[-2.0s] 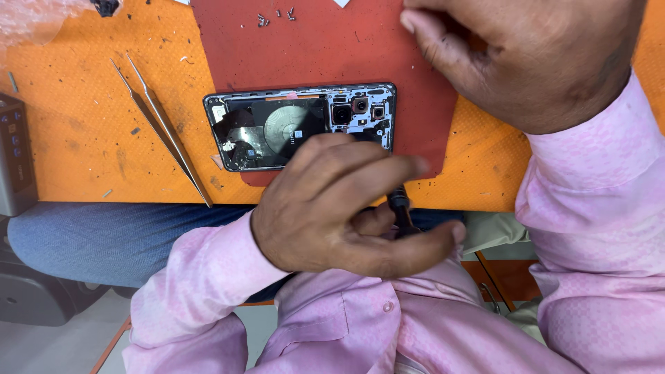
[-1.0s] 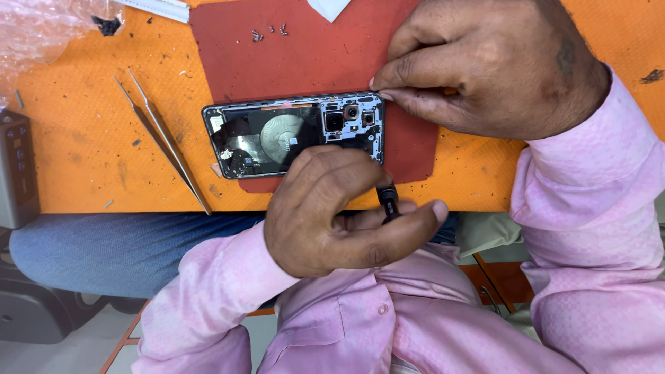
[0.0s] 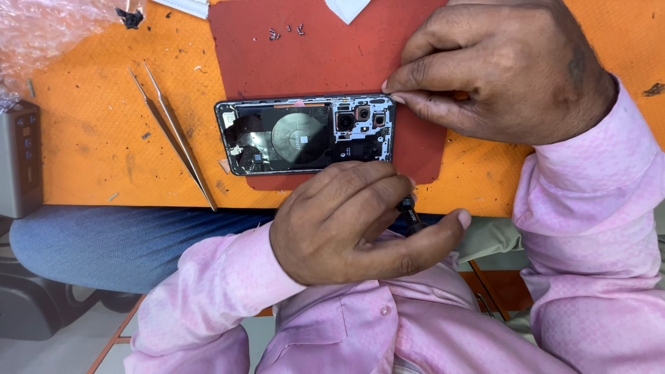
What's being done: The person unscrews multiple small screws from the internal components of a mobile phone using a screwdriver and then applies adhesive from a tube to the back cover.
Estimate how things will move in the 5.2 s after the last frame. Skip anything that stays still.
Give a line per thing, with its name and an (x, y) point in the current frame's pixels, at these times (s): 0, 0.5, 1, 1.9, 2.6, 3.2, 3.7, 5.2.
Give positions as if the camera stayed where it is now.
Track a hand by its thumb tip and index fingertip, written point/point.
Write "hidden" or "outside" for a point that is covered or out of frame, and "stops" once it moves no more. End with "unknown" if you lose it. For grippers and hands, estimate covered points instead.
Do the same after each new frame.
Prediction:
black precision screwdriver: (407, 208) (407, 201) (285, 122) (226, 54) (237, 124) (279, 167) (283, 156) hidden
tiny metal screw: hidden hidden hidden (286, 27) (306, 87) (332, 145) hidden hidden
left hand: (412, 213)/(462, 224) (418, 210)/(463, 221) (335, 123)/(289, 86) (266, 61)/(173, 18) (284, 115)/(177, 78) (318, 165)/(255, 120) (324, 149)/(256, 112) (355, 164)/(375, 130)
right hand: (398, 100)/(391, 83) (405, 99)/(395, 82) (410, 98)/(402, 84) stops

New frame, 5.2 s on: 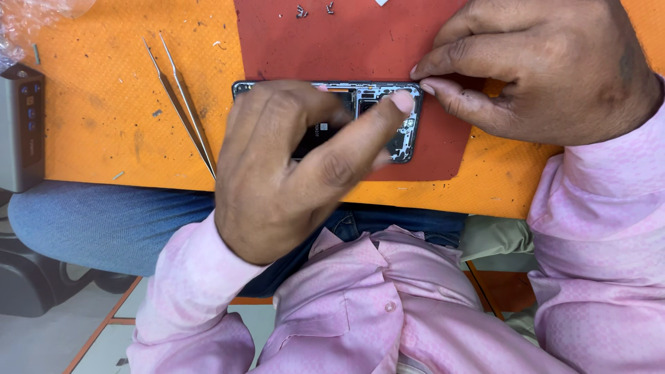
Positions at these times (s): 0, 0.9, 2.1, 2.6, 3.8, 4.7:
black precision screwdriver: hidden (355, 143) (365, 156) (300, 106) (251, 30) (250, 29)
left hand: (375, 151)/(404, 114) (369, 179)/(417, 143) (373, 171)/(432, 147) (325, 111)/(308, 73) (297, 32)/outside (291, 42)/outside
right hand: (428, 85)/(429, 67) (435, 87)/(431, 69) (432, 89)/(428, 68) (430, 83)/(428, 65) (440, 55)/(437, 52) (438, 60)/(439, 54)

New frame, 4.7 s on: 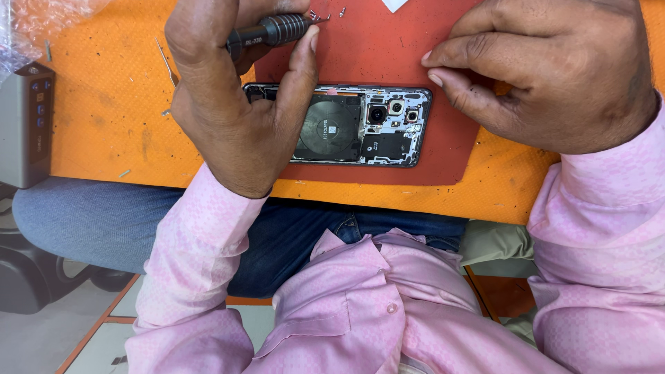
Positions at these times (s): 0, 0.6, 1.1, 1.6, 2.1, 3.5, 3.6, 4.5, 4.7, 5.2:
black precision screwdriver: (270, 32) (271, 23) (294, 71) hidden hidden (423, 159) (423, 158) (424, 158) stops
tiny metal screw: (328, 17) (330, 12) (358, 48) hidden hidden hidden hidden hidden hidden hidden
left hand: (306, 45)/outside (310, 23)/outside (325, 81)/(275, 30) (413, 161)/(422, 150) (410, 158)/(421, 142) (433, 193)/(480, 174) (437, 190)/(488, 173) (433, 182)/(481, 167) (435, 185)/(483, 175) (425, 199)/(479, 177)
right hand: (446, 67)/(447, 61) (448, 66)/(446, 62) (446, 70)/(447, 64) (446, 75)/(451, 67) (441, 77)/(449, 66) (428, 147)/(446, 81) (429, 144)/(446, 82) (466, 74)/(446, 67) (473, 54)/(452, 59) (480, 54)/(455, 54)

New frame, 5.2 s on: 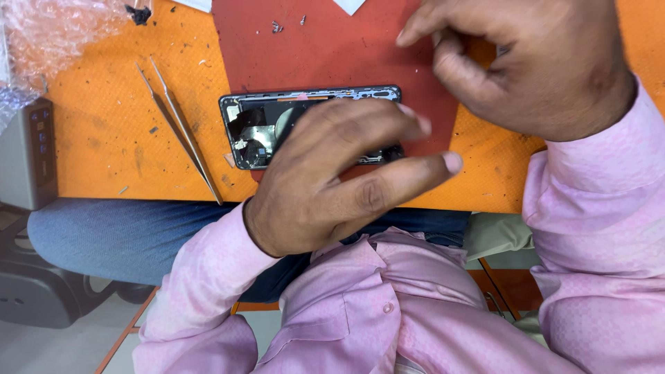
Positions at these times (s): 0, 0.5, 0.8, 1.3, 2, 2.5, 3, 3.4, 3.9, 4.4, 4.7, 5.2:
black precision screwdriver: (393, 153) (407, 153) (408, 158) (411, 161) (244, 39) (223, 11) (230, 19) (237, 18) (237, 20) (220, 16) (211, 10) (214, 6)
tiny metal screw: hidden hidden hidden hidden hidden (300, 15) (307, 17) (307, 16) (304, 16) (294, 9) (289, 2) outside
left hand: (398, 193)/(441, 167) (414, 192)/(468, 169) (419, 194)/(472, 175) (404, 190)/(456, 190) (299, 55)/(198, 8) (271, 25)/outside (278, 32)/outside (279, 28)/outside (280, 32)/outside (268, 27)/outside (260, 20)/outside (262, 15)/outside
right hand: (451, 38)/(423, 41) (434, 64)/(413, 52) (433, 64)/(410, 58) (430, 82)/(405, 71) (436, 71)/(411, 69) (438, 57)/(410, 54) (426, 43)/(410, 38) (424, 43)/(418, 35) stops

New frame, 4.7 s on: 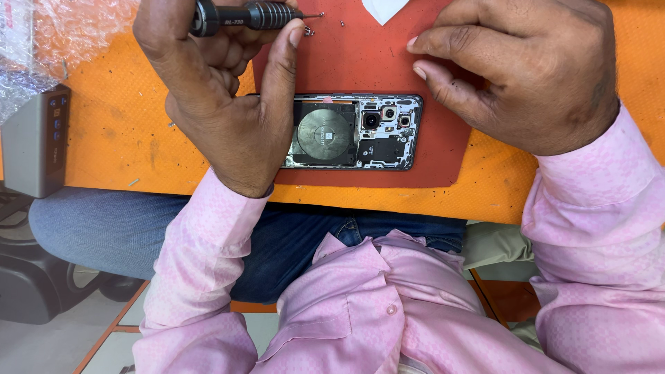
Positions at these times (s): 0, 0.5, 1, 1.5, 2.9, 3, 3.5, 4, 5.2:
black precision screwdriver: (251, 17) (254, 13) (257, 14) (258, 39) hidden hidden (365, 136) (363, 138) (392, 138)
tiny metal screw: (322, 15) (325, 12) (327, 13) (335, 31) hidden hidden hidden hidden hidden
left hand: (291, 28)/outside (293, 24)/outside (296, 26)/outside (303, 49)/(206, 14) (380, 144)/(389, 117) (381, 150)/(402, 127) (402, 161)/(443, 143) (390, 163)/(435, 138) (404, 165)/(460, 138)

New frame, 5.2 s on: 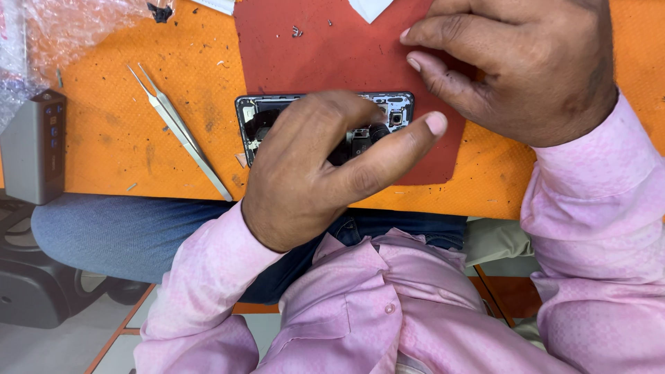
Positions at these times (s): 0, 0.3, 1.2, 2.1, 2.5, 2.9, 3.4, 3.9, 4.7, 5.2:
black precision screwdriver: (377, 133) (383, 137) (237, 48) (258, 28) (259, 29) (252, 22) (255, 21) (264, 57) (354, 123) (355, 119)
tiny metal screw: (330, 23) (330, 23) (330, 23) (330, 23) (327, 21) (325, 15) (328, 12) (337, 35) hidden hidden
left hand: (393, 161)/(444, 131) (386, 156)/(440, 141) (283, 69)/(184, 17) (299, 37)/(208, 7) (298, 39)/(210, 10) (297, 36)/(204, 7) (297, 33)/(206, 6) (307, 66)/(216, 20) (366, 130)/(340, 82) (364, 124)/(347, 79)

